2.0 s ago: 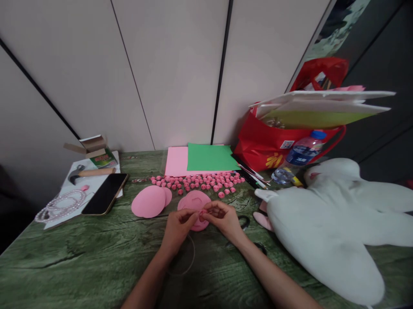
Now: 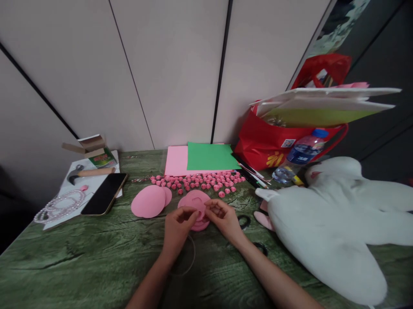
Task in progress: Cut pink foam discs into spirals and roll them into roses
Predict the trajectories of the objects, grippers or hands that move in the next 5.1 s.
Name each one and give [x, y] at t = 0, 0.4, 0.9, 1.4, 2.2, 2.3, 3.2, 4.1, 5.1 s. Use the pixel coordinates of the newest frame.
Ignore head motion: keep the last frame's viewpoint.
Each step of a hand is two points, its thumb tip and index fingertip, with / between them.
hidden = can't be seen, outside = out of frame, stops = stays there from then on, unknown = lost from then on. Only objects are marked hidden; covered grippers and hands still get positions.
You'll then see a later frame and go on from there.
small rolled pink foam rose: [201, 215] [202, 216] [201, 216] [200, 214] [202, 218] [202, 217] [201, 216] [192, 214] [182, 204]
roll of white tape: [181, 254] [181, 254] [181, 254] [181, 254] [181, 254] [181, 254] [181, 254] hidden [175, 242]
left hand: [199, 214]/[199, 212] [202, 218]/[203, 215] [200, 217]/[201, 213] [200, 217]/[201, 211] [202, 218]/[204, 215] [201, 219]/[204, 215] [202, 218]/[201, 208] [192, 213]/[194, 206] [181, 204]/[182, 198]
right hand: [206, 211]/[206, 206] [204, 213]/[207, 208] [202, 216]/[204, 210] [203, 215]/[204, 211] [207, 217]/[202, 215] [207, 216]/[203, 215] [205, 215]/[206, 214] [195, 213]/[197, 215] [184, 252]/[180, 226]

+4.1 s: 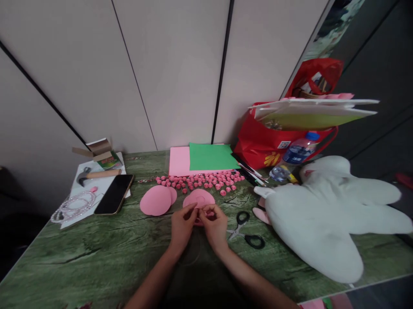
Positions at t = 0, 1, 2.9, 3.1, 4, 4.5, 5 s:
small rolled pink foam rose: [197, 211] [188, 203] [186, 203] [186, 204] [188, 205] [191, 208] [194, 209]
roll of white tape: hidden [187, 235] [184, 236] [184, 237] [184, 239] [186, 241] [193, 241]
black-handled scissors: [242, 233] [242, 233] [228, 233] [215, 242] [204, 243] [217, 228] [240, 223]
left hand: [198, 210]/[200, 204] [188, 202]/[188, 197] [185, 204]/[185, 198] [186, 204]/[186, 198] [189, 205]/[188, 199] [193, 208]/[194, 203] [194, 212]/[197, 206]
right hand: [200, 210]/[202, 212] [193, 244]/[189, 222] [240, 238]/[225, 226] [222, 253]/[206, 226] [211, 254]/[195, 234] [223, 233]/[209, 218] [247, 227]/[233, 227]

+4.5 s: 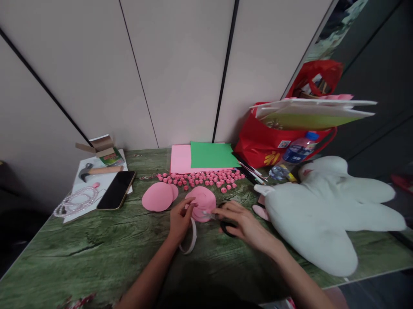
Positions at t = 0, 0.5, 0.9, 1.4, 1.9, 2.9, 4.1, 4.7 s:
small rolled pink foam rose: [192, 203] [195, 205] [195, 205] [196, 206] [200, 209] [204, 211] [195, 206] [197, 206]
black-handled scissors: [221, 220] [241, 217] stops
left hand: [194, 204]/[195, 199] [196, 207]/[198, 202] [195, 208]/[197, 201] [198, 207]/[199, 202] [200, 209]/[203, 205] [203, 213]/[208, 208] [194, 207]/[197, 202] [194, 206]/[197, 202]
right hand: [224, 228]/[211, 213] [247, 222]/[233, 223] [232, 225]/[228, 224] [231, 221]/[230, 226] [228, 219]/[229, 225] [210, 213]/[210, 218] [200, 204]/[200, 206] [201, 206]/[199, 209]

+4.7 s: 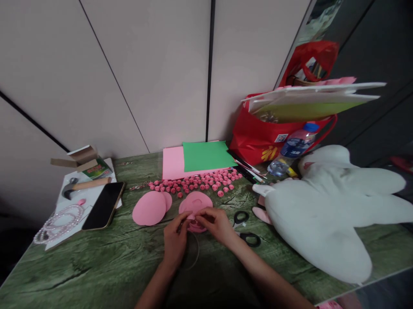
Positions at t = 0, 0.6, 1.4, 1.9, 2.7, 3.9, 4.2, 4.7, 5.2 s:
small rolled pink foam rose: [191, 218] [193, 220] [192, 221] [189, 218] [193, 222] [198, 224] [236, 186] stops
left hand: [189, 219]/[192, 213] [190, 221]/[198, 216] [190, 221]/[196, 216] [189, 217]/[190, 212] [195, 222]/[197, 220] [198, 225]/[201, 220] [193, 220]/[195, 214] [190, 220]/[193, 214] [188, 219]/[191, 214]
right hand: [196, 218]/[194, 221] [196, 221]/[195, 225] [195, 221]/[195, 226] [205, 239]/[206, 235] [198, 219]/[199, 224] [198, 225]/[195, 221] [236, 185]/[236, 181] [236, 189]/[234, 182] [201, 211]/[198, 205]

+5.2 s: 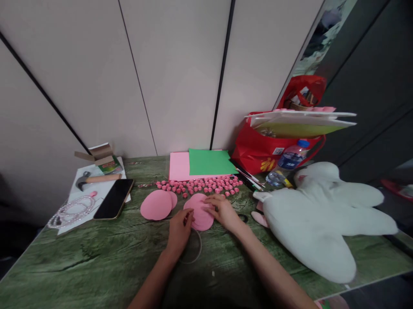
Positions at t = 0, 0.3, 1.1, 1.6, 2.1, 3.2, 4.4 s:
spiral-cut pink foam disc: [199, 212] [199, 212] [199, 205] [201, 209] [206, 205] [197, 228] [195, 230]
left hand: [193, 215]/[196, 210] [192, 214]/[194, 210] [195, 209]/[195, 203] [196, 211]/[196, 208] [189, 206]/[198, 211] [197, 214]/[197, 213] [197, 213]/[197, 213]
right hand: [205, 209]/[203, 203] [203, 216]/[200, 208] [199, 219]/[198, 211] [209, 200]/[204, 199] [213, 200]/[210, 193] [199, 211]/[200, 214] [200, 211]/[195, 211]

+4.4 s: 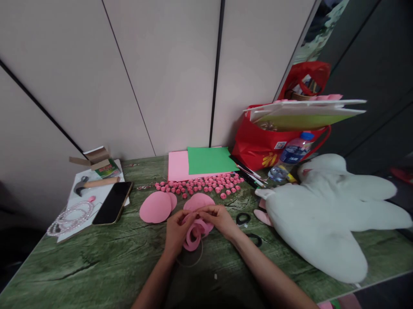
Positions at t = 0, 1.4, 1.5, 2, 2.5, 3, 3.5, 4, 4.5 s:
right hand: [199, 214]/[195, 213] [199, 214]/[198, 214] [199, 215]/[198, 215] [199, 217]/[198, 212] [201, 213]/[201, 206] stops

